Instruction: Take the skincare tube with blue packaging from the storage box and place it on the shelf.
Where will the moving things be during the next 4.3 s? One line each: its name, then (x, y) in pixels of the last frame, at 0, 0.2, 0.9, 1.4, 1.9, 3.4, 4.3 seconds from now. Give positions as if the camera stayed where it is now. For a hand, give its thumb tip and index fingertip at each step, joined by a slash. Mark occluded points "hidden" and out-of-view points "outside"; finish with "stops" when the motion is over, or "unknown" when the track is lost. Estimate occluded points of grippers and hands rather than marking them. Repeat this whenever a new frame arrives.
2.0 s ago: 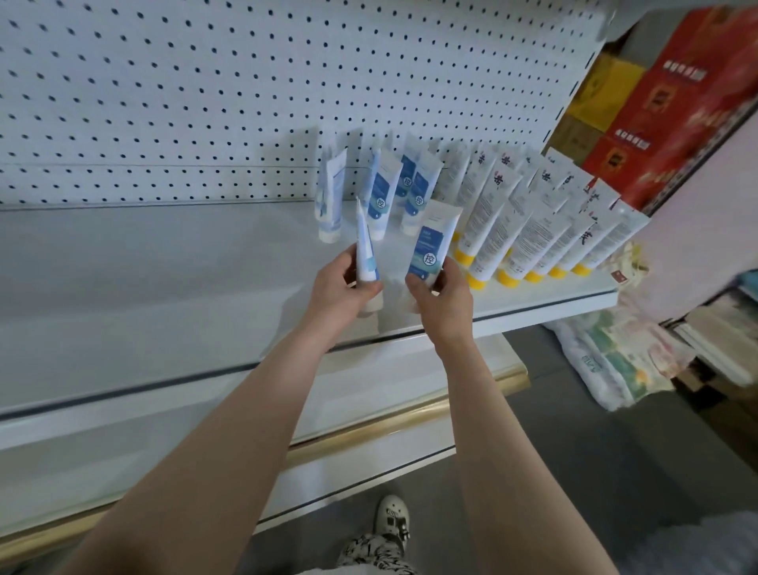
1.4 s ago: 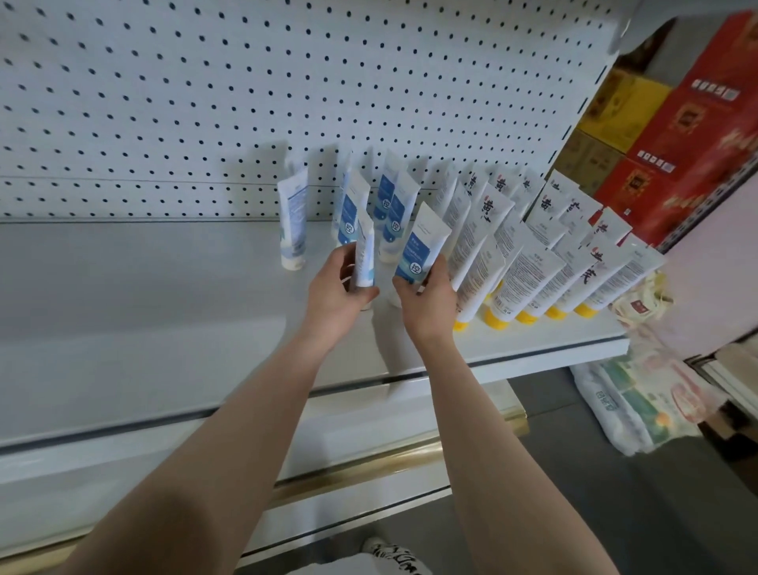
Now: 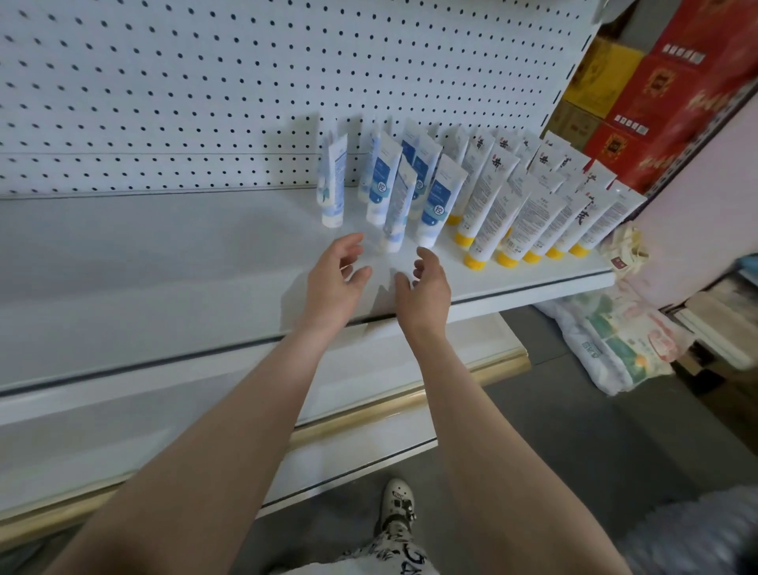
left hand: (365, 271)/(361, 239) (346, 286)/(344, 253) (255, 411)/(252, 375) outside/(9, 558) outside outside outside
right hand: (404, 275)/(422, 250) (382, 287)/(398, 260) (301, 388)/(298, 352) (127, 532)/(114, 486) outside outside outside

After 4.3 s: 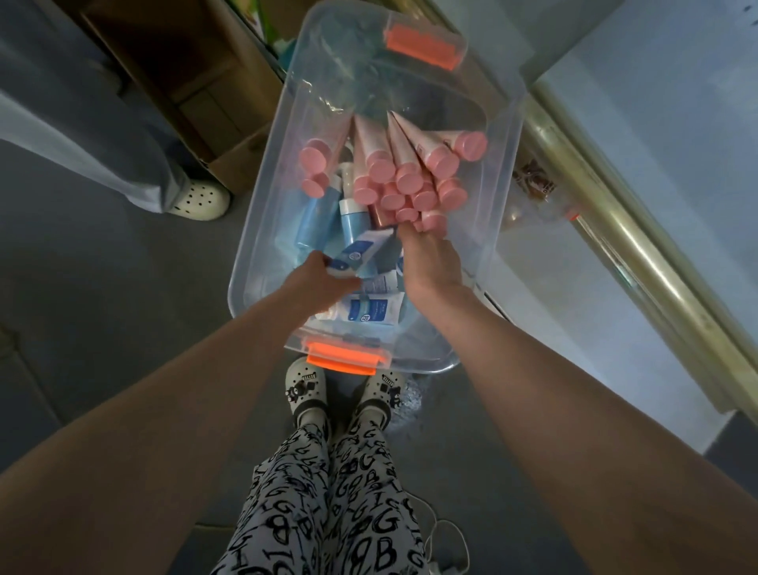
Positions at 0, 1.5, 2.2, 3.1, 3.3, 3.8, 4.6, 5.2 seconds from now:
white and blue skincare tube: (355, 255) (343, 252) (393, 234) hidden hidden hidden hidden hidden
white and blue skincare tube: hidden (372, 238) (439, 237) hidden hidden hidden hidden hidden
left hand: (360, 282)/(339, 274) (347, 265)/(352, 254) (393, 248)/(400, 224) outside unknown
right hand: (411, 241)/(405, 231) (371, 242)/(374, 256) (415, 261)/(420, 247) outside outside outside unknown

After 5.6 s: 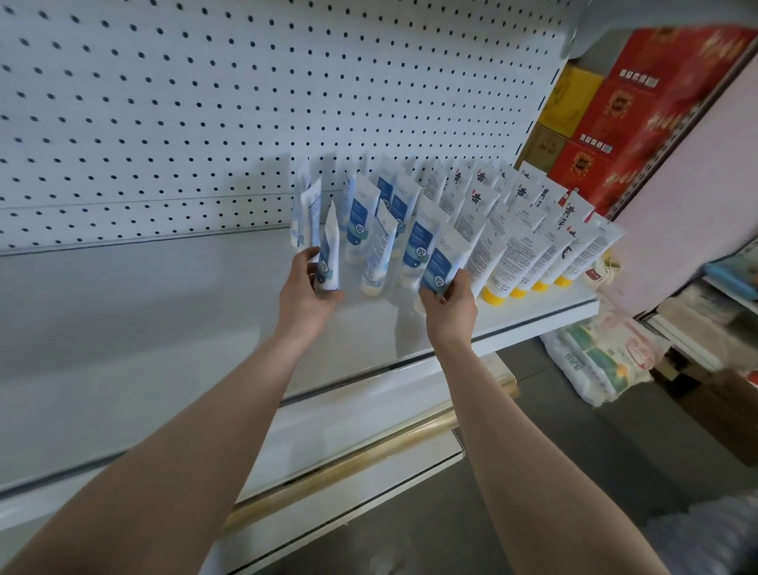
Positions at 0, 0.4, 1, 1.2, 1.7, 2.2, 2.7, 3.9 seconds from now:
left hand: (341, 290)/(318, 250) (337, 310)/(303, 271) (307, 409)/(287, 372) (268, 457)/(250, 421) outside outside outside outside
right hand: (427, 286)/(437, 276) (431, 313)/(451, 287) (378, 386)/(384, 357) (330, 428)/(336, 395) outside outside outside outside

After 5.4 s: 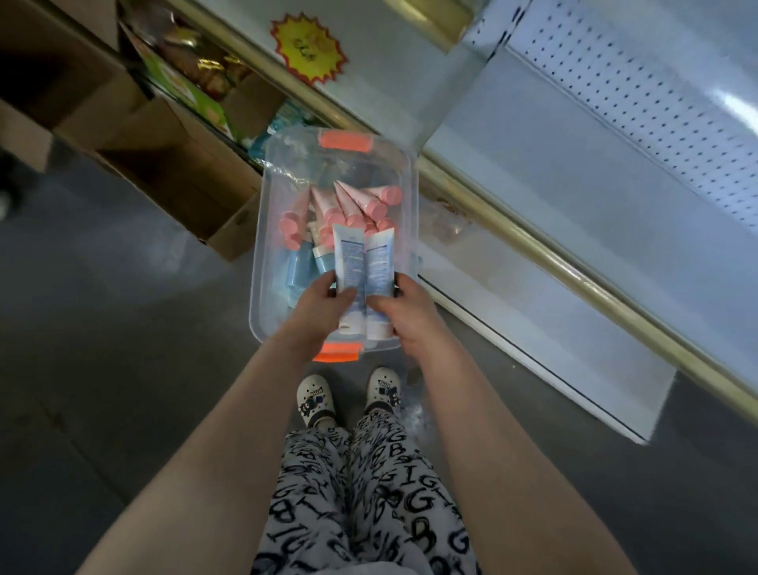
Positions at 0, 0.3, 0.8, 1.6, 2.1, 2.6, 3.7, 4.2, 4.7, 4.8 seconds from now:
white and blue skincare tube: (349, 277) (387, 257) (561, 221) outside outside outside outside outside stops
white and blue skincare tube: (380, 282) (438, 269) (632, 252) outside outside outside outside outside stops
left hand: (353, 294)/(358, 280) (389, 280)/(390, 255) (537, 251)/(546, 216) outside outside outside outside outside outside outside
right hand: (362, 301)/(369, 280) (407, 287)/(424, 258) (557, 271)/(590, 234) outside outside outside outside outside outside outside

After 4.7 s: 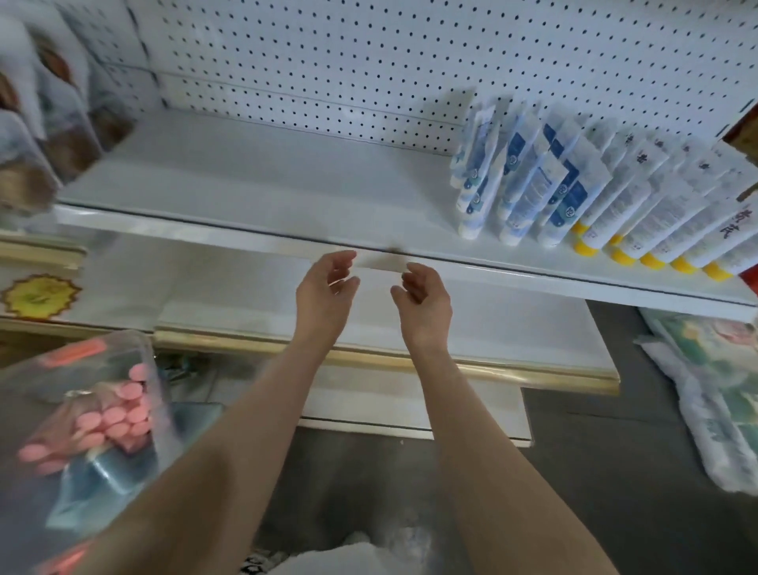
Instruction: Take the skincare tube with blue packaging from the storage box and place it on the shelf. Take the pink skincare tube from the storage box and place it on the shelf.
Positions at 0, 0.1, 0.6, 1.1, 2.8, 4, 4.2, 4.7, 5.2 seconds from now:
pink skincare tube: hidden hidden hidden hidden (68, 415) (33, 381) (41, 358) (164, 289) (298, 220)
pink skincare tube: hidden hidden hidden hidden (103, 396) (88, 361) (101, 345) (204, 289) (345, 225)
left hand: (352, 277)/(353, 255) (319, 284)/(320, 261) (99, 349)/(100, 324) (1, 435)/(6, 410) (85, 431)/(63, 416) (30, 392)/(34, 386) (40, 373)/(47, 357) (158, 320)/(175, 290) (303, 252)/(306, 221)
right hand: (396, 290)/(407, 268) (364, 294)/(373, 271) (157, 352)/(156, 330) (59, 420)/(54, 403) (103, 412)/(112, 381) (76, 380)/(93, 368) (89, 370)/(109, 350) (192, 316)/(209, 289) (336, 250)/(342, 231)

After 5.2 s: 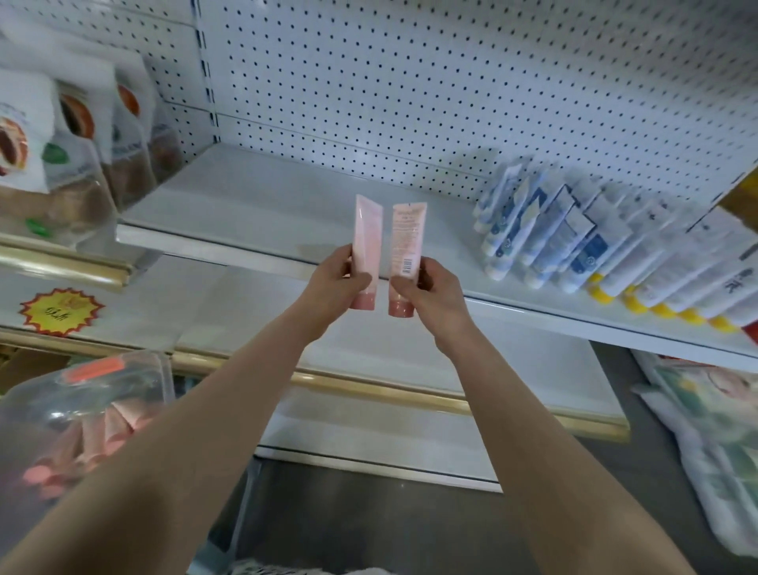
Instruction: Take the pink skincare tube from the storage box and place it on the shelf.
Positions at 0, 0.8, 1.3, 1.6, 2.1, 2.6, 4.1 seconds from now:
pink skincare tube: (366, 251) (414, 183) (426, 167) (437, 160) (433, 156) stops
pink skincare tube: (406, 258) (452, 195) (465, 178) (466, 171) (467, 164) stops
left hand: (370, 280)/(370, 253) (410, 216)/(415, 197) (423, 197)/(423, 176) (430, 191)/(429, 168) (428, 187)/(426, 166) (429, 189)/(421, 165) (271, 244)/(268, 219)
right hand: (397, 280)/(402, 264) (440, 223)/(450, 211) (454, 204)/(463, 196) (453, 193)/(462, 185) (451, 188)/(461, 177) (452, 193)/(460, 183) (303, 243)/(303, 223)

